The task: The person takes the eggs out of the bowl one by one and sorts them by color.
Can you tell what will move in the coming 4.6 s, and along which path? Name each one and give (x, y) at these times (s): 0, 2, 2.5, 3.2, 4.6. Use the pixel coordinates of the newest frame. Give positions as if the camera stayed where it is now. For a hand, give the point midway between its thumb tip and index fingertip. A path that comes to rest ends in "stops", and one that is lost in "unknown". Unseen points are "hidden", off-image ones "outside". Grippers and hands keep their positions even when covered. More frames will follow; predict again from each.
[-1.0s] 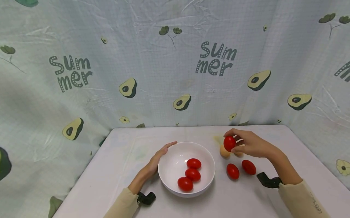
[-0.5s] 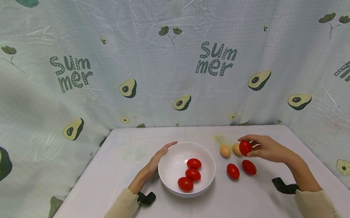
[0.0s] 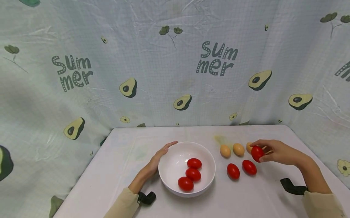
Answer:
red egg: (258, 154) (265, 165) stops
right hand: (250, 154) (261, 163) stops

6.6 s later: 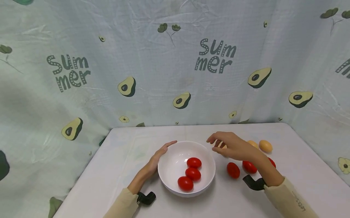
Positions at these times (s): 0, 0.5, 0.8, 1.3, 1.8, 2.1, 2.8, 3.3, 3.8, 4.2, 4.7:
red egg: (194, 163) (194, 163) (194, 163) (194, 163) (194, 163) (193, 163) (192, 155) (207, 145) (234, 142) (257, 144) (277, 150)
right hand: (208, 148) (185, 153) (184, 156) (185, 162) (187, 165) (187, 166) (186, 157) (202, 147) (227, 143) (250, 144) (269, 148)

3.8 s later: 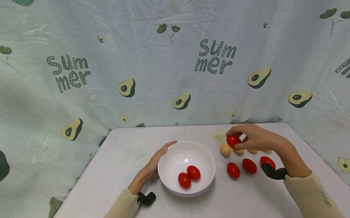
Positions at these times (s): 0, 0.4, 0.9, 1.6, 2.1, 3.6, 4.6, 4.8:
red egg: (234, 142) (257, 145) (277, 150) (286, 160) stops
right hand: (227, 144) (250, 145) (269, 149) (278, 155) (279, 158) (276, 150) (230, 144) (220, 147)

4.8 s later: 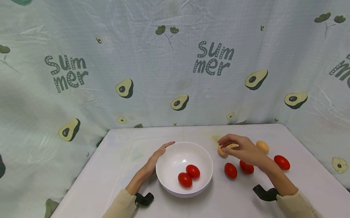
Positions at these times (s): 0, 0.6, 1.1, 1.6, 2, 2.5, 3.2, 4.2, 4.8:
red egg: (193, 171) (193, 171) (193, 171) (193, 172) (193, 173) (191, 165) (199, 153) (253, 141) (284, 145)
right hand: (217, 148) (188, 154) (182, 162) (185, 171) (187, 173) (185, 166) (193, 154) (249, 139) (277, 143)

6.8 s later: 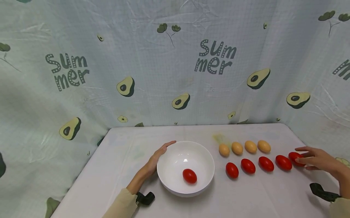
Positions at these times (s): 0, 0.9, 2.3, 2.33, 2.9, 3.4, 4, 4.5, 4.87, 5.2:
red egg: (190, 176) (190, 176) (190, 176) (190, 176) (190, 176) (190, 176) (190, 176) (189, 177) (190, 176) (190, 165)

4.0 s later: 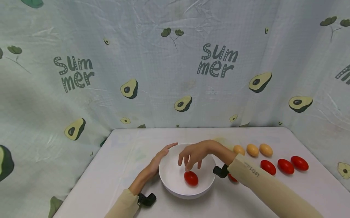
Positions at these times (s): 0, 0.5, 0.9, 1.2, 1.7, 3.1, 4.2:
red egg: (191, 179) (191, 179) (192, 178) (191, 167) (207, 151) (274, 144) (314, 158)
right hand: (181, 169) (184, 179) (186, 179) (186, 169) (201, 151) (269, 141) (313, 153)

